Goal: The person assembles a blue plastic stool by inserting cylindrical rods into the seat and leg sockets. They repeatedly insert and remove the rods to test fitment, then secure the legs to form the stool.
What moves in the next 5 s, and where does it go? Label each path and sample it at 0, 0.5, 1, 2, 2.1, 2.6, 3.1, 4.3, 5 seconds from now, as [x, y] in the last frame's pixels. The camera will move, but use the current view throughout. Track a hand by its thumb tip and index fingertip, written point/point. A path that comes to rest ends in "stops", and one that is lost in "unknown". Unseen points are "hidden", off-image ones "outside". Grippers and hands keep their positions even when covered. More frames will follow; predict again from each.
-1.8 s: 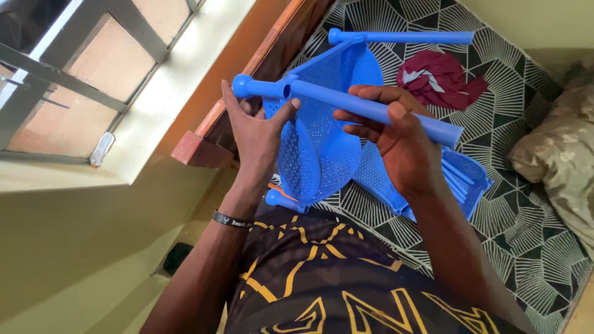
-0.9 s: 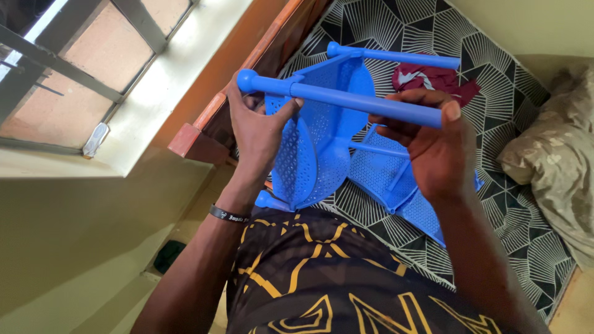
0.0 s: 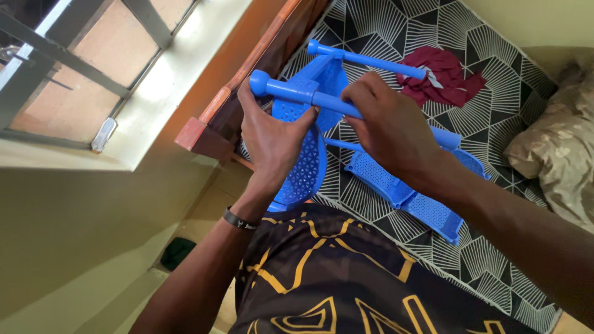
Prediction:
blue perforated plastic stool seat: [311, 135] [313, 141] [317, 151] [313, 144] [314, 139] [331, 138] [323, 141] [340, 144] [342, 143]
blue plastic rod: [385, 119] [397, 133] [394, 134] [386, 124] [383, 124] [399, 136] [394, 129] [417, 86] [424, 104]
left hand: [317, 103]/[253, 78] [323, 109]/[266, 82] [333, 125]/[240, 66] [319, 116]/[233, 71] [317, 119]/[230, 75] [333, 115]/[271, 77] [327, 117]/[269, 81] [336, 102]/[276, 83] [345, 109]/[258, 75]
right hand: [345, 122]/[347, 101] [346, 120]/[352, 120] [346, 128]/[349, 116] [330, 144]/[340, 141] [353, 149]/[362, 133] [371, 142]/[372, 122] [371, 132]/[366, 140] [378, 77]/[375, 82] [368, 124]/[375, 94]

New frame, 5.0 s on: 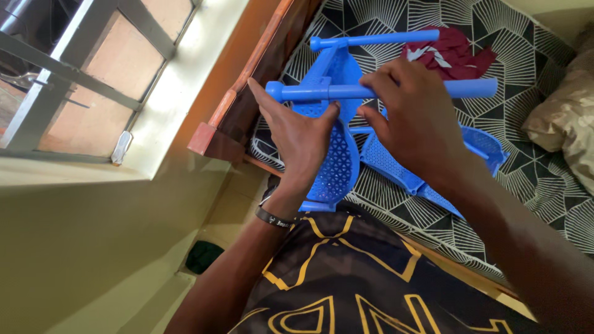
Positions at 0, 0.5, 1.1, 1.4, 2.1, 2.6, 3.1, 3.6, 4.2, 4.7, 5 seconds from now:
blue perforated plastic stool seat: [336, 137] [339, 144] [341, 140] [340, 140] [332, 130] [332, 132] [330, 132] [330, 111] [355, 112] [341, 119] [345, 137]
blue plastic rod: [413, 90] [414, 117] [408, 119] [402, 122] [385, 109] [382, 122] [377, 120] [347, 43] [377, 54] [421, 48] [433, 66]
short blue knobbed foot: hidden hidden hidden hidden [292, 202] [291, 204] [291, 204] [319, 190] [327, 193] [325, 201] [325, 215]
left hand: [337, 102]/[246, 78] [341, 112]/[283, 91] [342, 115]/[285, 91] [339, 120]/[283, 95] [310, 112]/[266, 92] [310, 120]/[268, 96] [304, 120]/[262, 101] [287, 88]/[255, 87] [313, 89]/[269, 81] [314, 76]/[283, 72] [313, 80]/[297, 82]
right hand: [359, 116]/[362, 85] [346, 115]/[360, 111] [344, 96]/[359, 132] [338, 107]/[353, 119] [418, 134]/[415, 101] [393, 139]/[405, 130] [393, 130]/[402, 132] [360, 104]/[383, 52] [462, 22]/outside [343, 88]/[342, 108] [398, 53]/[364, 101]

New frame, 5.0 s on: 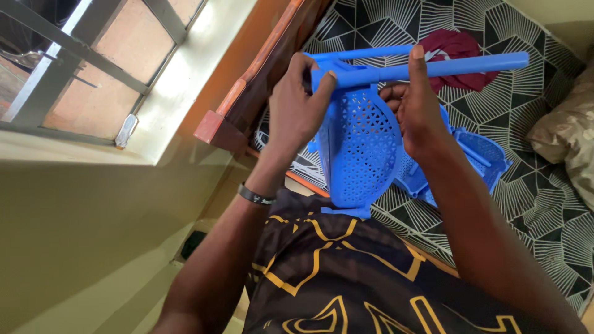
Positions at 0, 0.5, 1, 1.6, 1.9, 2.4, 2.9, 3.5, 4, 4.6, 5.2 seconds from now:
blue perforated plastic stool seat: [357, 135] [358, 138] [359, 139] [367, 135] [365, 132] [370, 124] [366, 111] [371, 100] [363, 89] [354, 97] [339, 102]
blue plastic rod: [453, 67] [454, 70] [454, 76] [463, 82] [448, 75] [411, 61] [322, 35] [307, 25] [319, 22] [298, 27] [288, 43]
short blue knobbed foot: [332, 212] [331, 210] hidden hidden hidden [330, 198] [344, 187] [364, 171] [361, 166] [345, 170] [337, 162]
left hand: [330, 74]/[312, 75] [325, 61]/[329, 71] [326, 56]/[329, 55] [324, 61]/[285, 50] [381, 140]/[312, 93] [366, 127]/[315, 85] [340, 99]/[321, 83] [335, 80]/[327, 75] [378, 98]/[304, 82] [355, 111]/[302, 109] [340, 107]/[302, 105]
right hand: [418, 51]/[378, 98] [400, 61]/[387, 94] [397, 67]/[391, 96] [409, 69]/[368, 95] [398, 73]/[368, 103] [333, 110]/[338, 87] [367, 158]/[362, 133] [371, 155]/[369, 129] [372, 142]/[377, 125] [400, 139]/[400, 129] [393, 165]/[388, 155]

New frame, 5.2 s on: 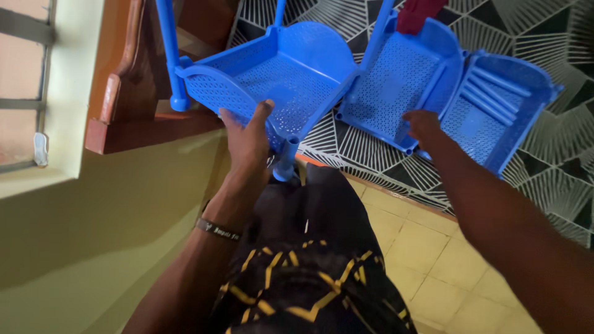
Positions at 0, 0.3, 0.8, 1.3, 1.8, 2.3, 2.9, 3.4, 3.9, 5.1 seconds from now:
blue perforated plastic stool seat: [274, 88] [260, 94] [267, 91] [267, 85] [260, 100] [260, 96] [261, 77] [249, 72] [236, 82] [215, 148]
blue plastic rod: [168, 32] [161, 44] [167, 32] [169, 30] [161, 48] [159, 30] hidden hidden hidden [223, 12]
blue plastic rod: [430, 88] [430, 88] [410, 87] [392, 90] [372, 93] [338, 131] [305, 210] [217, 277] [155, 300] outside
short blue knobbed foot: [284, 167] [272, 169] [269, 164] [268, 161] [261, 171] [253, 182] [212, 167] [177, 147] [143, 138] [169, 129]
left hand: [266, 101]/[233, 100] [251, 104]/[219, 109] [248, 104]/[232, 107] [245, 100]/[235, 101] [239, 111]/[228, 112] [251, 119]/[206, 105] [250, 174]/[182, 96] [224, 152]/[154, 86] [178, 126]/[119, 107] [180, 124]/[159, 96]
right hand: [406, 128]/[399, 115] [397, 105]/[403, 110] [383, 128]/[391, 126] [376, 135]/[382, 131] [368, 121]/[371, 123] [333, 92]/[330, 102] [358, 100]/[363, 107] [356, 109]/[359, 114] [335, 125]/[332, 131] [222, 141]/[222, 116]

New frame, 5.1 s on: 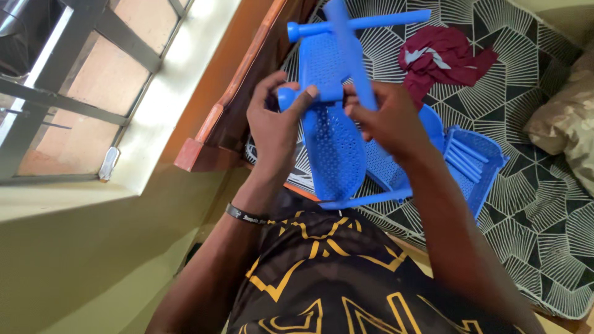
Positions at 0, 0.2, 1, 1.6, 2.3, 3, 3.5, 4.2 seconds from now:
blue perforated plastic stool seat: [329, 116] [326, 105] [321, 100] [316, 100] [320, 101] [323, 102] stops
blue plastic rod: [385, 20] [361, 2] [353, 1] [354, 0] [355, 0] [388, 4] stops
blue plastic rod: [353, 58] [374, 64] [383, 61] [422, 78] stops
short blue knobbed foot: [292, 98] [292, 93] [274, 87] [265, 84] [267, 83] [274, 83] stops
left hand: [313, 92]/[287, 74] [313, 95]/[290, 66] [311, 92]/[305, 77] [300, 86]/[294, 71] [301, 85]/[296, 72] [308, 87]/[304, 76] [309, 87]/[304, 75] [313, 89]/[307, 77]
right hand: [346, 107]/[341, 92] [357, 97]/[348, 85] [392, 51]/[353, 75] [381, 83]/[382, 66] [384, 78]/[382, 70] [387, 70]/[391, 76] [377, 83]/[381, 70] [376, 80]/[381, 73]

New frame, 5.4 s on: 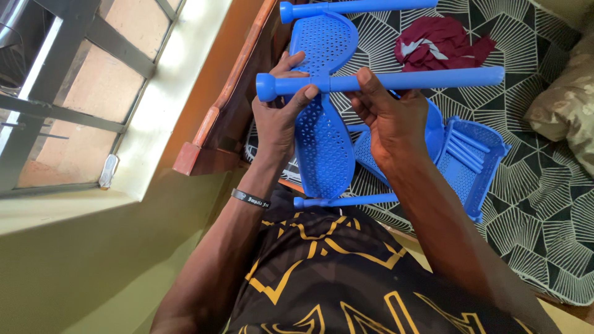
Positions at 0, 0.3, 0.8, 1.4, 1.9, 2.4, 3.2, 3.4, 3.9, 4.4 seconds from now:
blue perforated plastic stool seat: [324, 106] [324, 106] [324, 106] [323, 105] [321, 109] [323, 112] [325, 116] [323, 118] [326, 117] [331, 121]
blue plastic rod: [385, 5] [385, 6] [388, 6] [389, 4] [401, 16] [411, 28] [412, 41] [408, 48] [417, 50] [429, 54]
blue plastic rod: [417, 80] [418, 82] [419, 87] [421, 88] [418, 108] [417, 119] [412, 133] [411, 138] [413, 144] [404, 150]
short blue knobbed foot: [274, 86] [276, 88] [281, 89] [278, 87] [274, 91] [277, 91] [281, 92] [284, 95] [290, 93] [304, 86]
left hand: [316, 93]/[307, 81] [317, 94]/[310, 80] [316, 95]/[310, 81] [314, 94]/[310, 78] [280, 73]/[292, 57] [289, 73]/[297, 80] [296, 77]/[300, 88] [299, 80]/[303, 89] [302, 73]/[304, 91] [307, 63]/[313, 76]
right hand: [364, 74]/[376, 80] [367, 75]/[375, 83] [364, 92]/[357, 94] [377, 118]/[388, 68] [370, 119]/[377, 93] [368, 119]/[375, 99] [368, 124]/[371, 118] [365, 125]/[366, 127] [364, 131]/[369, 130] [365, 149]/[363, 122]

